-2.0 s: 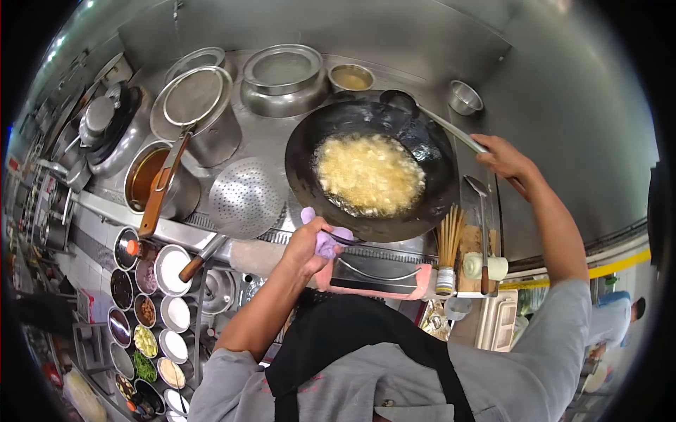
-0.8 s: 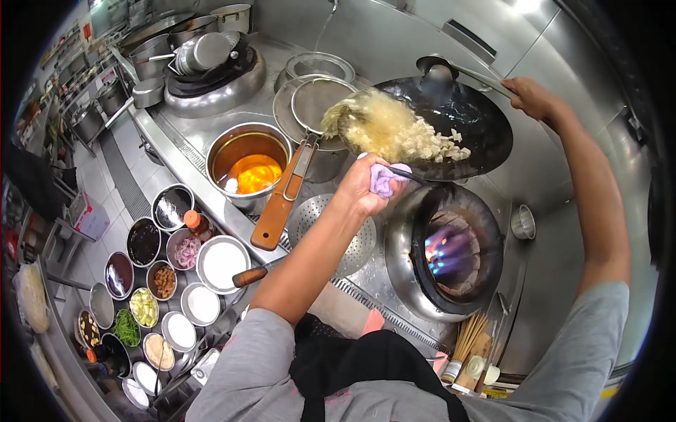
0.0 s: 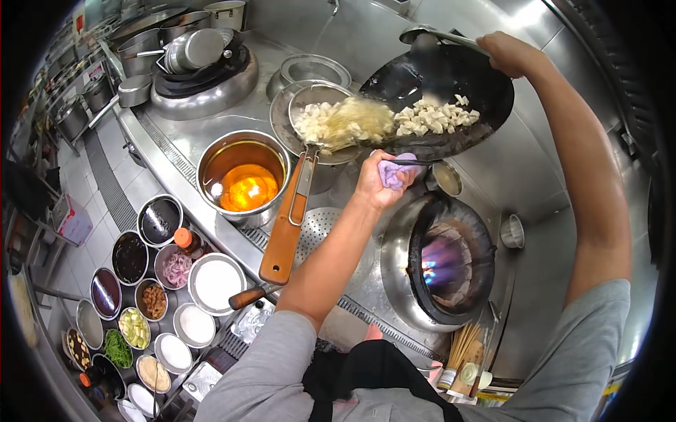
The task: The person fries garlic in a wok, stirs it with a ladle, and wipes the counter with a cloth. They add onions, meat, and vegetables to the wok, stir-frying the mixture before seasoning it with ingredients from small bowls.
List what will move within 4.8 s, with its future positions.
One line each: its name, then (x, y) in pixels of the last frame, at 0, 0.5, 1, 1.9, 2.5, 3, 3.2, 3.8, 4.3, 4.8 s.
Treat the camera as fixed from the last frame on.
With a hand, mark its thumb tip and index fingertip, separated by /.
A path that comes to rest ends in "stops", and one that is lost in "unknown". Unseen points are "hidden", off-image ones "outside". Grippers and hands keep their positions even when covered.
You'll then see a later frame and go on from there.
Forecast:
black wok: (435, 103) (435, 97) (442, 152) (451, 267) stops
steel ladle with wooden grip: (456, 40) (455, 28) (513, 104) (482, 326) (472, 314) (468, 326) (459, 325) (480, 339) (468, 342) (483, 322)
purple cloth: (397, 172) (398, 172) (406, 219) (435, 320) (361, 319) (350, 327) stops
left hand: (389, 154)/(408, 157) (392, 156)/(415, 157) (411, 206)/(421, 210) (448, 317)/(448, 317) (380, 317)/(369, 308) (300, 339)/(296, 331) (180, 306)/(177, 299) (184, 253)/(182, 244) (184, 257)/(181, 254) (179, 257)/(178, 246)
right hand: (499, 58)/(488, 49) (503, 53)/(488, 43) (543, 142)/(537, 125) (478, 350)/(481, 335) (474, 341)/(474, 324) (464, 353)/(469, 337) (459, 360)/(465, 341) (474, 366)/(483, 351) (469, 382)/(477, 362) (474, 346)/(481, 333)

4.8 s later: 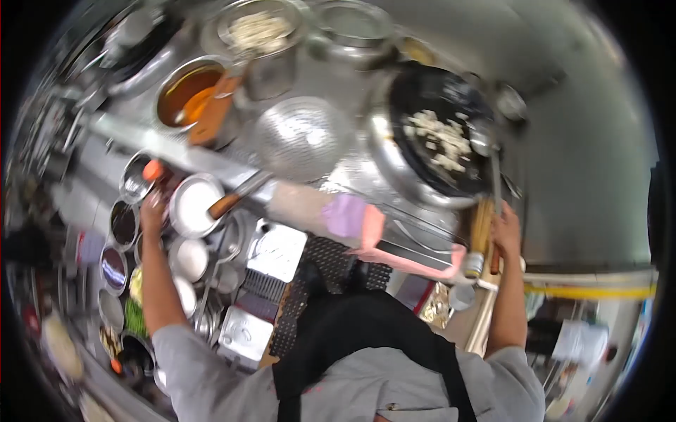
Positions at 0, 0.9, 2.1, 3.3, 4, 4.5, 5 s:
steel ladle with wooden grip: (495, 185) (470, 173) (464, 169) (439, 147) (477, 172) (451, 143) (483, 160)
handful of chopped red onion: hidden (108, 198) (445, 135) (451, 146) stops
left hand: (165, 202)/(162, 193) (107, 188)/(107, 181) (452, 121)/(454, 118) (463, 156)/(466, 152) (364, 283)/(371, 278) (316, 316)/(319, 313) (337, 305)/(337, 301)
right hand: (493, 215)/(497, 200) (478, 212)/(480, 191) (496, 216)/(500, 193) (489, 199)/(488, 176) (495, 218)/(502, 200) (480, 189)/(481, 167) (504, 211)/(509, 190)

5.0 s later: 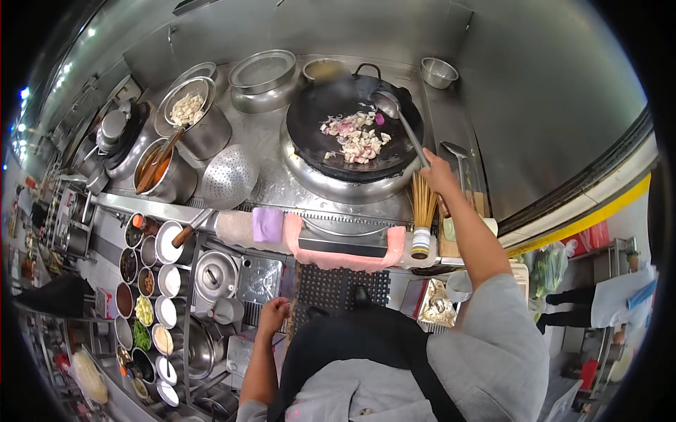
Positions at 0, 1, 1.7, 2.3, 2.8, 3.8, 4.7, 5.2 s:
steel ladle with wooden grip: (412, 137) (390, 125) (412, 156) (403, 138) (406, 140) (412, 143) (398, 171) (396, 164)
steel bowl for sliced meat: hidden hidden hidden outside outside outside (310, 115) (334, 66)
left hand: (284, 307)/(287, 305) (279, 344)/(278, 339) (291, 374)/(290, 371) (280, 367)/(284, 370) outside outside (287, 122)/(288, 99) (317, 83)/(331, 58)
right hand: (425, 172)/(422, 149) (412, 154)/(409, 135) (461, 182)/(446, 160) (402, 185)/(393, 167) (341, 327)/(331, 318) (391, 282)/(388, 269) (405, 189)/(402, 176) (401, 185)/(408, 161)

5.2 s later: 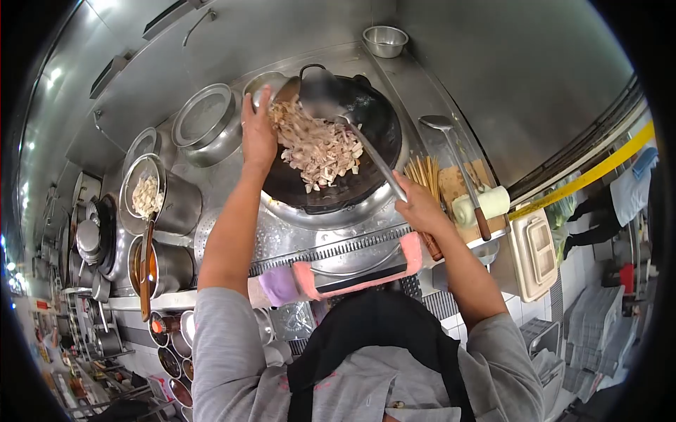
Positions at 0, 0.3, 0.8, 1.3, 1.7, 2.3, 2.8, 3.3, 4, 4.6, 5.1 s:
large wooden-handled mesh strainer: (143, 195) (143, 195) (143, 195) (143, 195) (143, 195) (143, 195) (143, 195) (142, 197) (124, 171) (269, 113) (272, 104)
small wire-handled mesh strainer: (144, 189) (144, 189) (144, 189) (144, 189) (144, 189) (144, 189) (144, 189) (142, 191) (123, 163) (279, 109) (324, 105)
steel bowl for sliced meat: (271, 95) (258, 123) (265, 117) (514, 365) outside hidden hidden hidden hidden hidden hidden
left hand: (261, 122)/(264, 88) (248, 136)/(234, 113) (257, 135)/(239, 117) (498, 348)/(514, 331) outside (503, 382)/(515, 366) (151, 256)/(139, 246) (143, 250)/(149, 252) (133, 238)/(136, 240) (286, 212)/(275, 207) (272, 212)/(258, 201)
right hand: (401, 202)/(398, 171) (407, 198)/(401, 171) (432, 222)/(437, 195) (453, 386)/(455, 378) outside (430, 406)/(433, 402) (508, 299)/(508, 287) (413, 219)/(414, 195) (398, 207)/(396, 184) (280, 199)/(282, 194) (339, 185)/(335, 182)

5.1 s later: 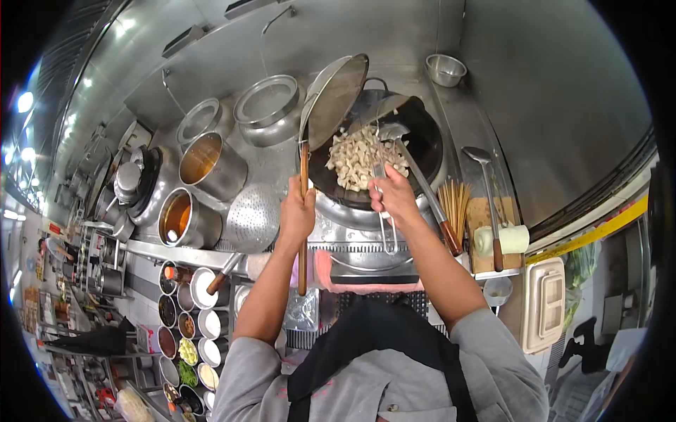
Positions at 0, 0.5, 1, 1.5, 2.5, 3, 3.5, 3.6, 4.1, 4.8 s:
black wok: (376, 149) (376, 149) (376, 149) (376, 149) (376, 149) (376, 149) (370, 151) (368, 151) (364, 155) (367, 173)
steel ladle with wooden grip: (423, 184) (423, 184) (423, 184) (423, 184) (414, 163) (435, 202) (416, 202) (425, 211) (412, 228) (416, 218)
large wooden-handled mesh strainer: (334, 102) (330, 104) (276, 109) (241, 135) (193, 150) stops
small wire-handled mesh strainer: (378, 114) (365, 111) (342, 92) (241, 129) (190, 145) stops
left hand: (312, 192)/(303, 180) (302, 183)/(295, 171) (264, 182)/(266, 181) (236, 196)/(244, 195) (173, 204)/(189, 196) (200, 248)/(205, 245) (372, 205)/(363, 210) (376, 209)/(365, 217) (368, 226)/(355, 232) (373, 259)/(359, 263)
right hand: (376, 182)/(373, 179) (387, 191)/(383, 188) (371, 182)/(363, 163) (237, 195)/(246, 186) (425, 193)/(425, 170) (464, 228)/(454, 203) (430, 224)/(423, 198) (439, 235)/(428, 208) (423, 264)/(415, 232) (420, 243)/(419, 223)

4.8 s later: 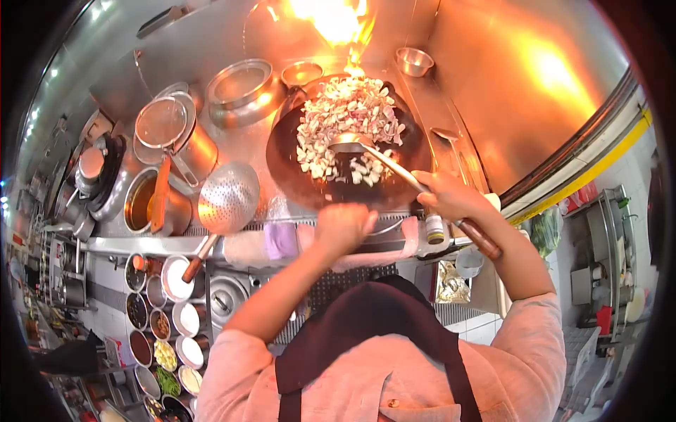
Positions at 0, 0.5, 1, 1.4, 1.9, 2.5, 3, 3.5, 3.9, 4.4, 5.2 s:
black wok: (349, 146) (352, 130) (350, 125) (349, 125) (350, 125) (349, 131) (354, 138) (355, 148) (357, 141) (352, 124) (349, 123)
steel ladle with wooden grip: (407, 177) (423, 190) (400, 147) (378, 116) (416, 151) (408, 180) (401, 167) (416, 172) (410, 158) (422, 149) (367, 124)
left hand: (374, 213)/(359, 220) (378, 183)/(364, 192) (376, 169)/(364, 177) (374, 170)/(366, 173) (385, 169)/(373, 176) (381, 188)/(368, 197) (386, 198)/(371, 207) (390, 211)/(375, 219) (387, 200)/(376, 207) (378, 168)/(367, 176) (359, 247)/(356, 238)
right hand: (419, 193)/(415, 178) (445, 210)/(435, 190) (411, 159)/(409, 149) (385, 131)/(379, 120) (445, 174)/(429, 153) (427, 197)/(415, 177) (419, 184)/(416, 174) (433, 192)/(424, 174) (426, 178)/(421, 164) (430, 169)/(426, 155) (391, 136)/(379, 120)

